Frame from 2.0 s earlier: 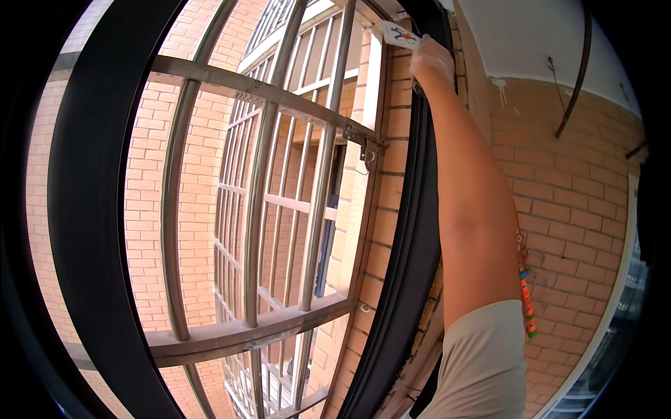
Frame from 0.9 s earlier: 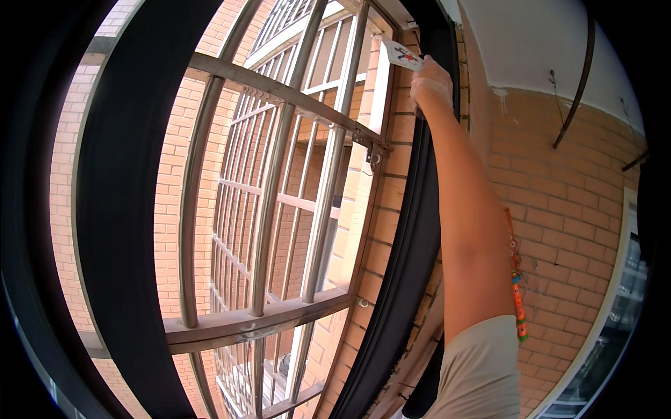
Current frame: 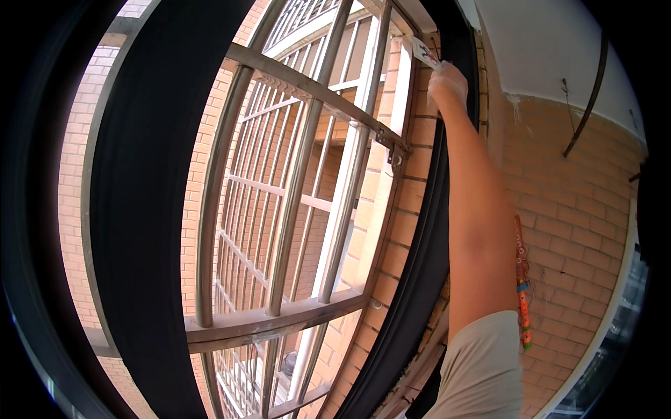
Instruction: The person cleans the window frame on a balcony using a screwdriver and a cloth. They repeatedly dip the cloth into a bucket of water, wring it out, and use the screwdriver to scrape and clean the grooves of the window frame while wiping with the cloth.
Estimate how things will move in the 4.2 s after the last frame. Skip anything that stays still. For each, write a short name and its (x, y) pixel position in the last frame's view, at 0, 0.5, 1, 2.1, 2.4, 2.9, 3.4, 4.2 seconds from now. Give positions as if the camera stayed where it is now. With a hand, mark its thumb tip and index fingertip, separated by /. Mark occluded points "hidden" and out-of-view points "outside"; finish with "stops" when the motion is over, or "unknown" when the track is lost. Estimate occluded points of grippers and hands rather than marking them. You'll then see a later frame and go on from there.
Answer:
black and yellow screwdriver: hidden (444, 161) (350, 407) outside outside outside outside outside
playing card with checkered back: (426, 54) (482, 184) (397, 418) outside outside outside outside outside
gray-green cloth: hidden outside outside outside (243, 406) (248, 418) outside hidden
left hand: outside outside outside (237, 405)/(243, 414) (230, 386)/(234, 393) (240, 411)/(241, 403) outside outside
right hand: (434, 98)/(441, 85) (457, 181)/(446, 168) (369, 414)/(352, 400) outside outside outside outside outside

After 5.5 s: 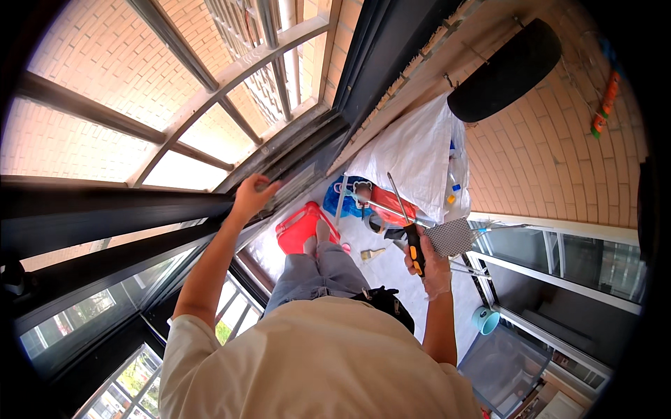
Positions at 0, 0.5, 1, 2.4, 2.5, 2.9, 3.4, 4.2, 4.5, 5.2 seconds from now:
black and yellow screwdriver: (410, 228) (416, 241) (412, 229) (412, 229) (415, 227) (420, 223) (420, 235) (439, 299) (440, 289) (388, 221)
playing card with checkered back: (450, 238) (449, 255) (444, 242) (446, 241) (448, 241) (451, 238) (451, 251) (454, 322) (455, 313) (415, 227)
gray-green cloth: (262, 188) (338, 123) (340, 117) (357, 21) (373, 6) (349, 65) (336, 123) (292, 168) (295, 170) (294, 197)
left hand: (277, 186)/(269, 178) (340, 127)/(334, 123) (341, 119)/(341, 113) (357, 35)/(353, 18) (370, 21)/(370, 0) (340, 75)/(346, 61) (335, 126)/(335, 115) (299, 163)/(299, 160) (301, 166)/(301, 162) (287, 197)/(285, 188)
right hand: (426, 233)/(414, 226) (428, 248)/(419, 240) (425, 237)/(415, 231) (425, 237)/(413, 229) (428, 236)/(417, 228) (433, 232)/(420, 225) (434, 243)/(421, 235) (446, 308)/(440, 300) (446, 299)/(440, 292) (396, 226)/(393, 222)

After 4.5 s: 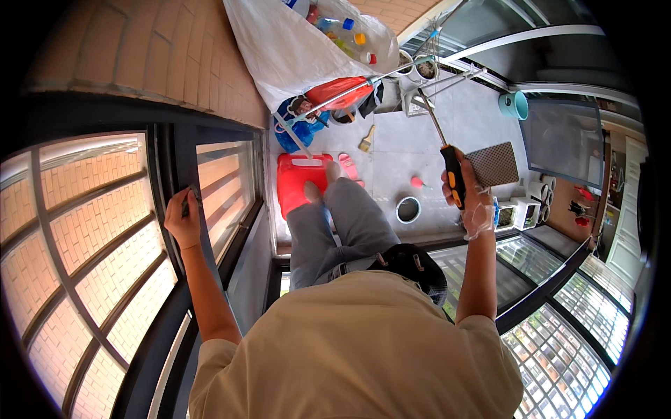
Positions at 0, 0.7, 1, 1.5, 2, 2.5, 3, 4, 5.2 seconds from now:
black and yellow screwdriver: (447, 150) (325, 126) (317, 147) (298, 165) (319, 183) (343, 233) (357, 252) hidden (332, 242)
playing card with checkered back: (491, 166) (356, 104) (337, 124) (304, 137) (322, 158) (321, 199) (301, 204) (343, 196) (494, 181)
gray-green cloth: (191, 202) (228, 208) (232, 217) (292, 270) (329, 225) (352, 240) (366, 258) hidden (324, 246)
red plastic stool: (305, 183) (305, 183) (305, 183) (305, 183) (305, 183) (305, 183) (308, 194) (352, 188) (443, 185)
left hand: (189, 193)/(187, 190) (220, 219)/(211, 213) (222, 225)/(220, 218) (282, 277)/(284, 271) (319, 219)/(315, 216) (337, 242)/(340, 237) (352, 262)/(355, 258) (327, 245)/(332, 247) (328, 232)/(327, 237)
right hand: (465, 159)/(451, 150) (337, 123)/(332, 120) (328, 141)/(321, 139) (306, 156)/(302, 160) (323, 174)/(320, 177) (324, 198)/(323, 197) (310, 205)/(312, 203) (359, 205)/(356, 202) (480, 194)/(473, 188)

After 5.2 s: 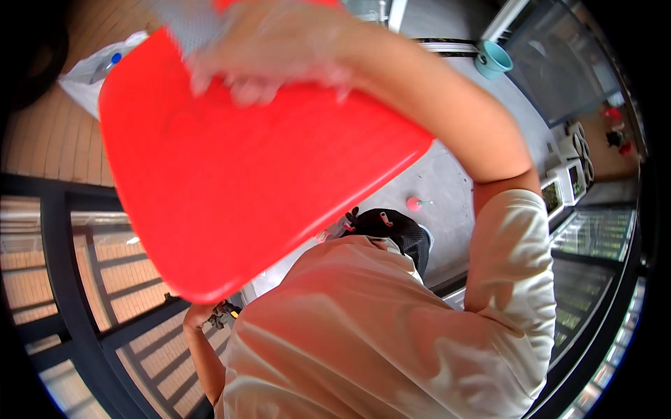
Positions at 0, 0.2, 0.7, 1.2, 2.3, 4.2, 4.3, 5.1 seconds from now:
black and yellow screwdriver: (231, 309) (228, 294) (262, 216) (313, 153) (339, 109) (343, 222) (343, 223) (368, 231)
playing card with checkered back: (189, 23) outside (529, 28) (484, 92) (465, 97) hidden hidden hidden
gray-green cloth: (218, 314) (218, 298) (253, 234) (302, 182) (344, 143) (428, 218) (426, 222) (408, 246)
red plastic stool: (257, 147) (359, 95) (480, 90) (462, 100) (450, 99) (456, 118) stops
left hand: (220, 295)/(222, 303) (224, 278)/(225, 286) (261, 212)/(258, 222) (302, 164)/(300, 174) (335, 130)/(333, 142) (433, 224)/(427, 223) (430, 227)/(425, 226) (409, 241)/(411, 241)
right hand: (200, 77)/(219, 86) outside (518, 43)/(520, 49) (480, 90)/(476, 101) (468, 104)/(469, 105) (339, 212)/(332, 210) (338, 214)/(331, 211) (367, 236)/(366, 236)

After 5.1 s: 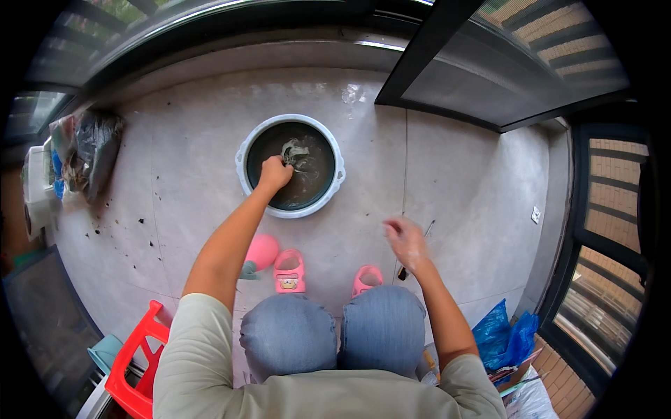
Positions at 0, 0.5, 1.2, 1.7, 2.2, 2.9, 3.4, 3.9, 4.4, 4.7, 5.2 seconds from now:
gray-green cloth: (295, 156) (282, 166) (286, 159) (292, 177) (279, 180) (288, 157) (292, 171) (271, 178) (268, 174) (261, 156) (260, 157)
left hand: (289, 165)/(284, 164) (266, 154)/(266, 148) (292, 156)/(300, 164) (284, 162)/(287, 166) (272, 159)/(285, 157) (283, 163)/(276, 158) (265, 157)/(269, 162) (280, 177)/(254, 186) (261, 151)/(266, 174) (256, 143)/(258, 164) (261, 133)/(263, 148)
right hand: (389, 227)/(389, 223) (295, 168)/(294, 153) (268, 183)/(274, 179) (301, 167)/(304, 159) (277, 166)/(282, 163) (302, 151)/(298, 148) (291, 178)/(280, 183) (252, 222)/(276, 221) (275, 166)/(277, 166) (341, 181)/(345, 172) (397, 259)/(403, 264)

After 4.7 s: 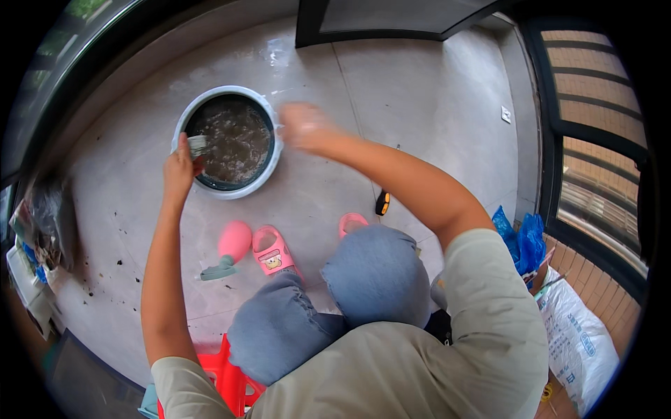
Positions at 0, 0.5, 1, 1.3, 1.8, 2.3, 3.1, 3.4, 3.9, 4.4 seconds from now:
black and yellow screwdriver: (385, 197) (391, 183) (530, 280) hidden hidden hidden hidden hidden hidden hidden
gray-green cloth: (196, 146) (194, 147) (104, 194) hidden hidden hidden hidden hidden hidden hidden
left hand: (184, 135)/(198, 155) (187, 123)/(194, 137) (104, 152)/(105, 169) unknown
right hand: (285, 137)/(286, 126) (377, 198)/(386, 201) (496, 291)/(499, 286) (583, 330)/(583, 317) unknown

